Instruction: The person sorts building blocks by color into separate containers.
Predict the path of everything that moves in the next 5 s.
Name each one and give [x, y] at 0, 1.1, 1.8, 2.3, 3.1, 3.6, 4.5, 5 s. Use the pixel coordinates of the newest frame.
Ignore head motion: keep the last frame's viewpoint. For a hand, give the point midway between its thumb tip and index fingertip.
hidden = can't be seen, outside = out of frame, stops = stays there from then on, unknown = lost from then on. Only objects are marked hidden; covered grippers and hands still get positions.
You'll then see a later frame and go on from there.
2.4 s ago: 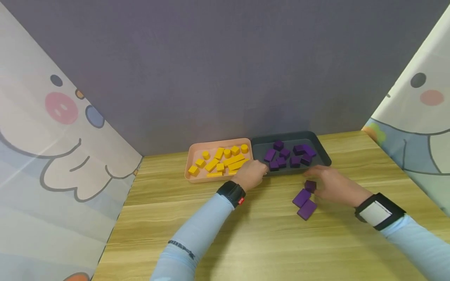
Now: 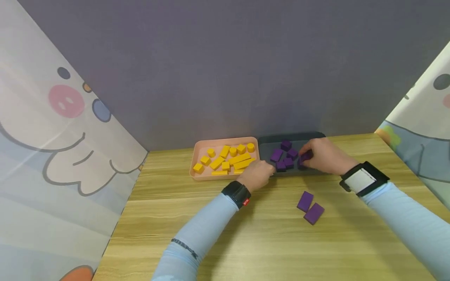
purple cube block: [307, 156] [297, 137] [296, 140] stops
right hand: [304, 162] [298, 139] [299, 142] [299, 142] [299, 146] [307, 196] [320, 229] [321, 222]

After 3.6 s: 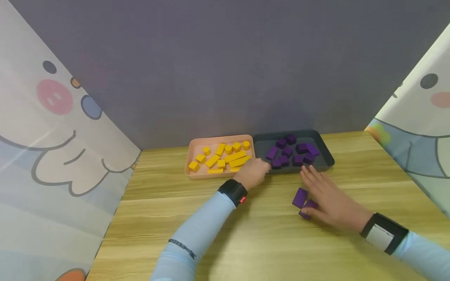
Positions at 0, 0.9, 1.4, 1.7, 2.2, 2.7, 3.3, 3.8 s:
flat purple rectangular block: [309, 209] [309, 209] [314, 214] [315, 216] [314, 209] [297, 157] [268, 138] [262, 141]
right hand: [304, 194] [316, 225] [318, 219] [318, 220] [317, 213] [299, 160] [270, 142] [264, 145]

